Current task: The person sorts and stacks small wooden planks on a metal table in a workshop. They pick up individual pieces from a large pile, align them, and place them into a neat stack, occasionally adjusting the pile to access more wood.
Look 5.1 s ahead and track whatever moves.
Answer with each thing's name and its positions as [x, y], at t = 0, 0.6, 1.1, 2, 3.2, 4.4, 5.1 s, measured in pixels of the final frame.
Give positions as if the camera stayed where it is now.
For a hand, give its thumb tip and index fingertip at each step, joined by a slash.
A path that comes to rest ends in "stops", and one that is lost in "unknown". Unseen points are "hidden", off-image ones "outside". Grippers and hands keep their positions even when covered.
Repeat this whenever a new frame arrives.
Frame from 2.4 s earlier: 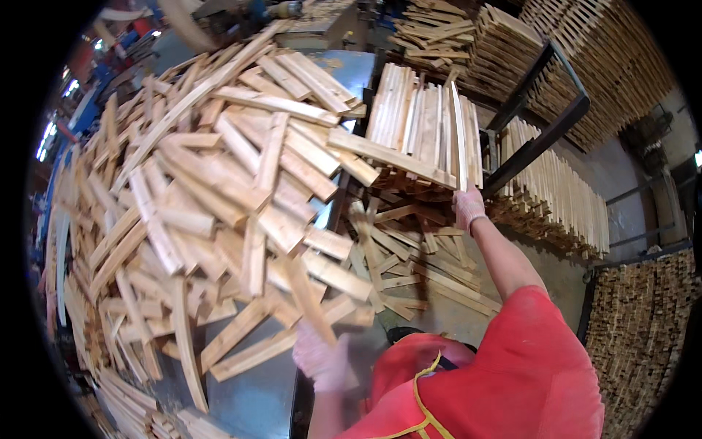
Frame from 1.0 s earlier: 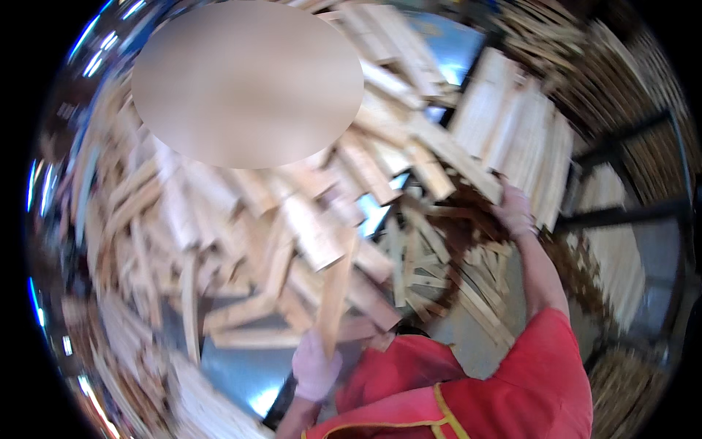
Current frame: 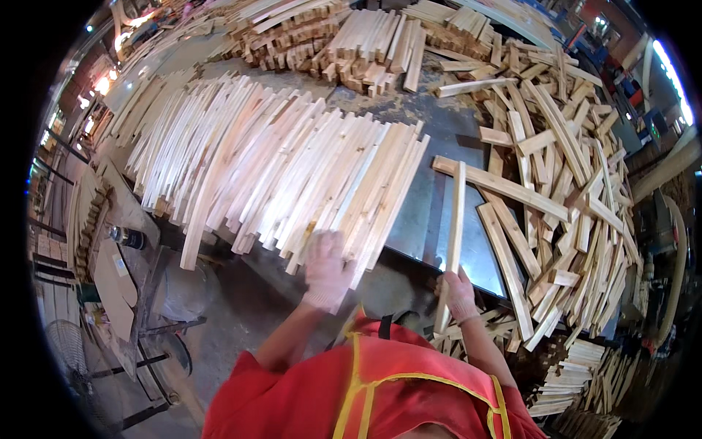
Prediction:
pale wooden plank: [453, 244] [405, 229] hidden hidden hidden hidden hidden
bundle of wooden planks: [362, 195] [361, 199] [393, 194] outside outside stops
tan wooden plank: [500, 189] [500, 189] [500, 189] [500, 189] [500, 189] [404, 171] [328, 150]
pair of pale wooden planks: hidden hidden hidden hidden hidden [608, 222] [583, 142]
left hand: [352, 263]/[338, 230] [289, 254]/[305, 255] [360, 252]/[359, 217] outside [432, 216]/[449, 190] [358, 191]/[360, 180] [305, 190]/[302, 165]
right hand: [446, 273]/[445, 263] [411, 219]/[422, 209] [424, 222]/[426, 214] outside [515, 242]/[532, 252] [475, 200]/[482, 197] [580, 205]/[593, 189]

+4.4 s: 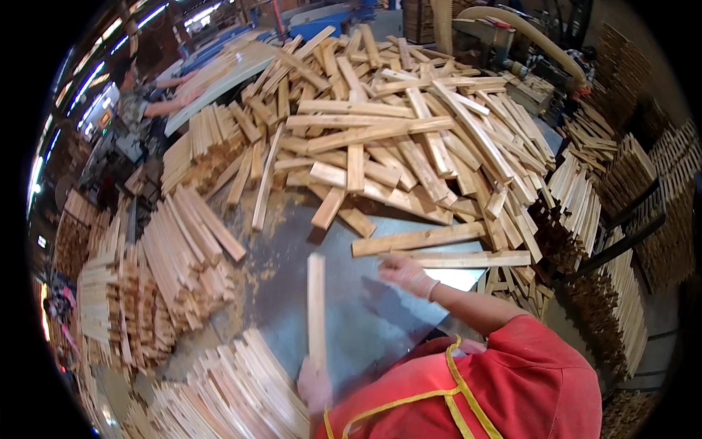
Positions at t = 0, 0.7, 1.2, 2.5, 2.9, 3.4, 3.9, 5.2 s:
tan wooden plank: [317, 313] [269, 368] [268, 363] hidden hidden hidden hidden hidden
pair of pale wooden planks: [472, 130] [377, 107] [350, 153] [277, 370] [277, 370] [277, 370] hidden hidden
small bunch of wooden planks: hidden hidden [350, 118] [350, 94] [342, 115] [355, 144] [324, 343] [314, 359]
pale wooden plank: hidden hidden hidden hidden hidden hidden [354, 146] [343, 210]
left hand: [321, 368]/[311, 359] [300, 403]/[275, 396] [302, 395]/[274, 386] [342, 341]/[320, 334] [327, 346]/[305, 341] [321, 340]/[298, 334] [338, 354]/[302, 349] [388, 262]/[364, 250]
right hand: [379, 275]/[378, 259] [435, 143]/[426, 119] [401, 196]/[392, 161] [388, 115]/[383, 94] [381, 135]/[378, 112] [368, 192]/[374, 156] [376, 362]/[354, 332] [434, 215]/[413, 191]

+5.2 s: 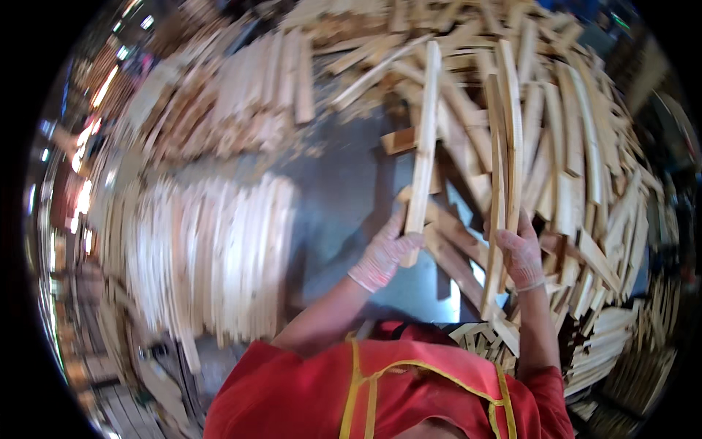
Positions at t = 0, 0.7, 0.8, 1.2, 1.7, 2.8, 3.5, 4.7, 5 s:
pale wooden plank: [423, 151] [278, 242] [273, 248] hidden hidden hidden hidden hidden hidden
pair of wooden planks: [503, 170] [295, 245] [292, 248] [293, 246] [293, 246] [293, 246] hidden hidden hidden
flat wooden plank: hidden [475, 105] [475, 105] [493, 99] [486, 30] hidden hidden hidden hidden
tan wooden planks: hidden hidden hidden hidden hidden [403, 220] [366, 231] hidden hidden
narrow wooden plank: hidden hidden hidden hidden hidden [403, 271] [447, 225] [350, 220] hidden
wide bundle of wooden planks: hidden hidden hidden hidden hidden hidden [278, 264] [305, 259] [318, 260]
left hand: [420, 235]/[413, 203] [310, 303]/[284, 278] [311, 299]/[290, 270] [301, 297]/[285, 271] [299, 300]/[283, 273] [363, 275]/[350, 234] [347, 296]/[327, 263] [286, 334]/[298, 331] [289, 266]/[278, 265]
right hand: [499, 237]/[504, 196] [300, 287]/[315, 274] [373, 212]/[377, 196] [481, 165]/[491, 158] [498, 86]/[499, 80] [393, 291]/[410, 259] [469, 290]/[482, 253] [346, 253]/[366, 230] [349, 240]/[363, 225]

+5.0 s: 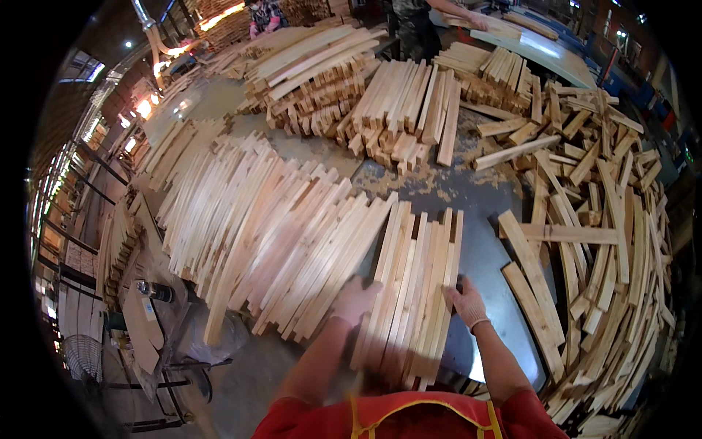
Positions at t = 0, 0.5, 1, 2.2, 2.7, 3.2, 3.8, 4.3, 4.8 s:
wide bundle of wooden planks: [411, 294] [469, 193] [413, 291] [391, 291] [386, 256] [323, 66] [305, 46] stops
tan wooden plank: hidden hidden hidden hidden hidden hidden [547, 163] [535, 210] [462, 231]
left hand: [382, 289]/[362, 281] [431, 234]/[387, 193] [361, 284]/[369, 260] [326, 323]/[324, 310] [331, 309]/[311, 273] [261, 76]/[268, 81] [267, 114]/[264, 93] [388, 253]/[395, 223] [426, 274]/[415, 243]
right hand: [448, 288]/[459, 279] [498, 236]/[507, 209] [449, 306]/[447, 292] [456, 296]/[462, 289] [453, 278]/[454, 269] [376, 34]/[380, 30] [433, 171]/[436, 168] [556, 242]/[556, 242] [442, 274]/[442, 261]

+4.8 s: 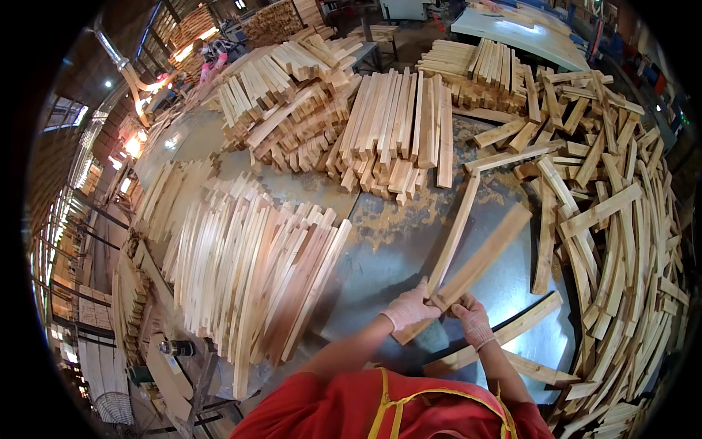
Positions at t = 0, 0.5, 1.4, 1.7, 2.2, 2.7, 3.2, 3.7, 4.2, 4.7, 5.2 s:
tan wooden plank: [469, 270] [362, 278] [325, 279] [334, 274] [334, 274] hidden hidden hidden hidden hidden hidden
flat wooden plank: [454, 233] [427, 242] [427, 242] [427, 242] [427, 242] [469, 248] stops
tan wooden plank: [499, 334] [495, 340] [336, 266] [340, 266] [340, 266] hidden hidden hidden hidden hidden hidden
tan wooden plank: [532, 369] [532, 369] [532, 369] [532, 369] [532, 369] [532, 369] [510, 392] [461, 367] [415, 358] [328, 297] hidden
pale wooden plank: hidden hidden hidden hidden hidden hidden [593, 365] [573, 373] [512, 285] [421, 301] [343, 278]
tan wooden plank: hidden hidden hidden hidden hidden [558, 362] [558, 362] [558, 362] [558, 362] [558, 362] [457, 285]
left hand: [438, 310]/[423, 278] [339, 331]/[333, 314] [328, 303]/[326, 285] [331, 312]/[327, 293] [329, 313]/[326, 293] [325, 305]/[317, 280] [357, 330]/[360, 302] [419, 356]/[432, 331] [359, 364]/[361, 357] [326, 342]/[315, 326] [331, 322]/[323, 294]
right hand: [453, 308]/[452, 293] [483, 356]/[479, 328] [373, 193]/[375, 198] [349, 84]/[350, 91] [349, 78]/[357, 54] [481, 260]/[472, 244] [507, 393]/[513, 379] [568, 383]/[589, 372] [508, 321]/[523, 307] [423, 288]/[424, 292] [396, 293]/[401, 287]

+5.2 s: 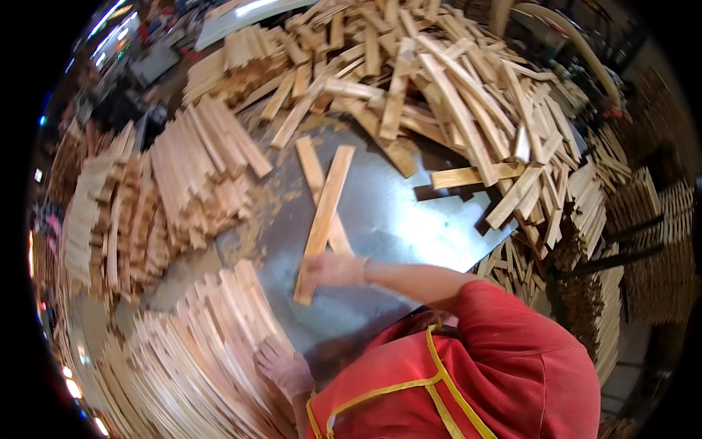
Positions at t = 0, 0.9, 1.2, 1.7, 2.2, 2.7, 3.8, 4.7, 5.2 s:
flat wooden plank: [322, 198] [322, 198] [322, 198] [322, 198] [322, 198] [296, 221] [295, 306] hidden hidden
pale wooden plank: [263, 313] [279, 328] hidden hidden hidden hidden hidden hidden hidden
tan wooden plank: [324, 223] [366, 240] [328, 304] [299, 338] [295, 320] [295, 320] hidden hidden hidden
long wooden plank: hidden hidden hidden hidden [509, 141] [488, 168] [489, 89] hidden hidden
yellowish wooden plank: [477, 175] [477, 175] [477, 175] [477, 175] [477, 175] [477, 175] [477, 175] [407, 232] [307, 317]
long wooden plank: hidden hidden hidden hidden [563, 201] hidden [574, 200] [511, 249] [430, 293]
left hand: [297, 353]/[267, 340] [381, 314]/[366, 299] [360, 400]/[348, 388] [313, 371]/[299, 366] [324, 358]/[313, 356] [308, 291]/[281, 285] [309, 327]/[286, 305] [370, 312]/[354, 292] [346, 343]/[316, 330]
right hand: [307, 282]/[307, 274] [350, 271]/[353, 260] [327, 322]/[333, 288] [310, 346]/[312, 332] [475, 162]/[483, 145] [487, 188]/[483, 189] [556, 197]/[557, 189] [508, 256]/[504, 256] [418, 312]/[414, 306]

